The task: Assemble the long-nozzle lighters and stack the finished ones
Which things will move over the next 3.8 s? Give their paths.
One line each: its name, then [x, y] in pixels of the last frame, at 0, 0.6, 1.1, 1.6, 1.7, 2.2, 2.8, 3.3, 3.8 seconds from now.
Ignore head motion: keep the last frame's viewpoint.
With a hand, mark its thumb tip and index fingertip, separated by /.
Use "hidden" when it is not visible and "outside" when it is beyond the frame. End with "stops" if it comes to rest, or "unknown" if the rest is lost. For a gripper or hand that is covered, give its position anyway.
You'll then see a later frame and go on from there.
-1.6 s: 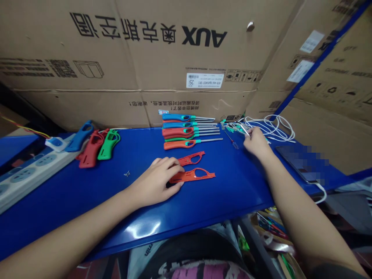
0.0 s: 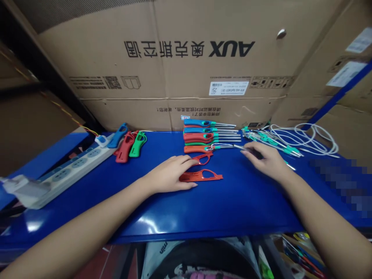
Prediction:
metal nozzle with green tip and wires: [244, 149] [234, 156] [231, 158] [230, 159] [230, 159] [222, 168] [228, 170] [228, 176] [231, 177]
left hand: [195, 184]/[201, 164] [195, 183]/[200, 172] [195, 187]/[201, 170] [199, 175]/[202, 154] [199, 175]/[207, 161] [193, 162]/[197, 160] [196, 170]/[203, 167] [197, 176]/[203, 173] [199, 177]/[204, 175]
right hand: [243, 152]/[242, 151] [233, 159]/[231, 159] [231, 161]/[231, 160] [229, 163]/[230, 160] [228, 163]/[228, 160] [225, 171]/[221, 170] [230, 172]/[228, 171] [231, 179]/[227, 177] [228, 177]/[230, 179]

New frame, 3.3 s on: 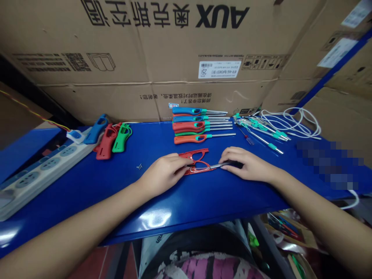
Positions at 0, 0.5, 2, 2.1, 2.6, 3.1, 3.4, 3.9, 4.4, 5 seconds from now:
left hand: [188, 168]/[195, 164] [191, 168]/[196, 166] [188, 168]/[194, 166] [188, 169]/[194, 166] [189, 168]/[192, 167] [190, 167]/[192, 169] [190, 167]/[192, 169] [189, 172]/[189, 172] [187, 174]/[193, 167] [193, 176]/[200, 167]
right hand: [224, 168]/[220, 167] [220, 167]/[222, 168] [211, 171]/[219, 163] [212, 171]/[216, 164] [204, 174]/[205, 171] [204, 172]/[207, 168] [204, 174]/[206, 169] [203, 173]/[206, 168] [204, 171]/[208, 172] [206, 169]/[205, 168]

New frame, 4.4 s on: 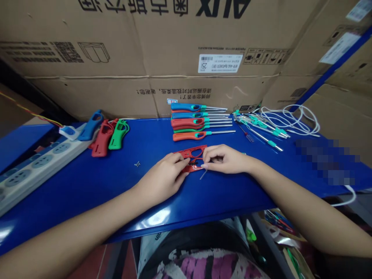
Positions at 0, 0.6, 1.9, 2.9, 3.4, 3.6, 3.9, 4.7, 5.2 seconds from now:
left hand: [186, 171]/[192, 164] [192, 173]/[200, 164] [192, 174]/[200, 169] [192, 174]/[200, 170] [189, 176]/[202, 168] [189, 175]/[203, 168] [190, 176]/[205, 168] [193, 174]/[200, 169] [193, 174]/[199, 171]
right hand: [203, 168]/[207, 169] [206, 166]/[204, 165] [208, 170]/[213, 170] [206, 165]/[208, 166] [208, 167]/[209, 166] [208, 167]/[208, 168] [208, 165]/[208, 166] [212, 168]/[208, 169] [213, 165]/[211, 166]

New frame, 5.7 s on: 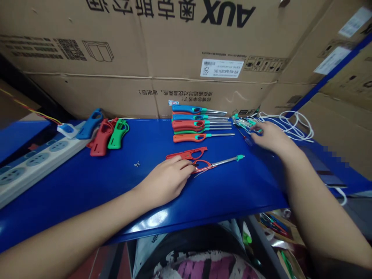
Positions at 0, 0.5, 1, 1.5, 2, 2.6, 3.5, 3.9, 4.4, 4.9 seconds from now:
orange-red lighter shell half: [196, 167] [196, 168] [196, 170] [192, 171] [189, 171] [187, 172] [193, 170] stops
green plastic trigger: hidden hidden [270, 124] [201, 167] [197, 168] stops
small clear gas tank: hidden hidden hidden hidden hidden hidden hidden hidden [249, 120] [202, 141]
left hand: [189, 174]/[196, 172] [185, 173]/[192, 172] [188, 176]/[193, 174] [191, 174]/[195, 167] [190, 174]/[193, 169] [190, 175]/[193, 170] [191, 175]/[199, 168] [192, 175]/[195, 169] [190, 175]/[188, 171] [196, 173]/[194, 162]
right hand: [252, 135]/[250, 131] [264, 129]/[264, 130] [259, 126]/[262, 128] [209, 168]/[209, 170] [204, 168]/[204, 170] [208, 169]/[203, 173] [240, 133]/[237, 128] [246, 124]/[245, 123] [245, 122]/[246, 124] [207, 146]/[209, 146]

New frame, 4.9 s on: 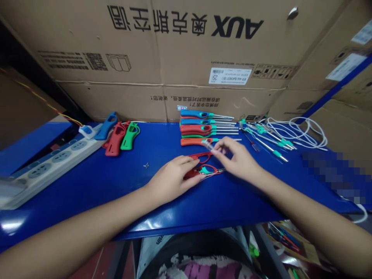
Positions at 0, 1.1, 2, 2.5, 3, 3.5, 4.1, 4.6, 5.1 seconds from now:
metal nozzle with green tip and wires: [227, 169] [235, 168] stops
small clear gas tank: [209, 146] [195, 159] [197, 166] [197, 167] [198, 167] [198, 168] stops
left hand: [203, 176]/[201, 165] [196, 157]/[190, 171] [201, 169]/[205, 168] [201, 171]/[206, 167] [202, 172]/[206, 168] [202, 172]/[206, 169] [202, 172]/[206, 172] stops
right hand: [214, 150]/[216, 151] [206, 162]/[210, 162] [207, 165]/[207, 167] [208, 163]/[208, 166] [208, 165]/[209, 166] [208, 167]/[210, 168] [207, 166]/[209, 168] stops

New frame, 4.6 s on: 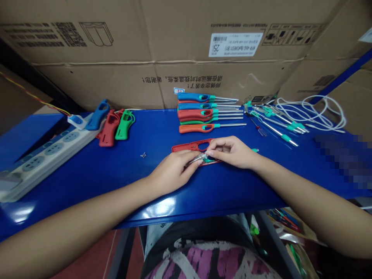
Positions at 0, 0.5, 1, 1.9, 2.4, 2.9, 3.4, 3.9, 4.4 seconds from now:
orange-red lighter shell half: [201, 163] [201, 163] [201, 163] [201, 163] [196, 162] [196, 162] stops
small clear gas tank: [198, 158] [198, 158] [196, 156] [193, 155] [187, 164] stops
left hand: [202, 162]/[206, 161] [203, 162]/[206, 161] [203, 160]/[206, 159] [200, 158]/[201, 154] [191, 166]/[190, 164] [192, 165]/[193, 165] [189, 164]/[190, 166] [188, 166]/[188, 166] [188, 166]/[192, 166]
right hand: [207, 155]/[208, 156] [206, 155]/[207, 157] [207, 152]/[210, 154] [207, 153]/[208, 151] [210, 164]/[205, 153] [210, 163]/[204, 156] [211, 165]/[203, 158] [210, 165]/[204, 160] [207, 166]/[207, 160]

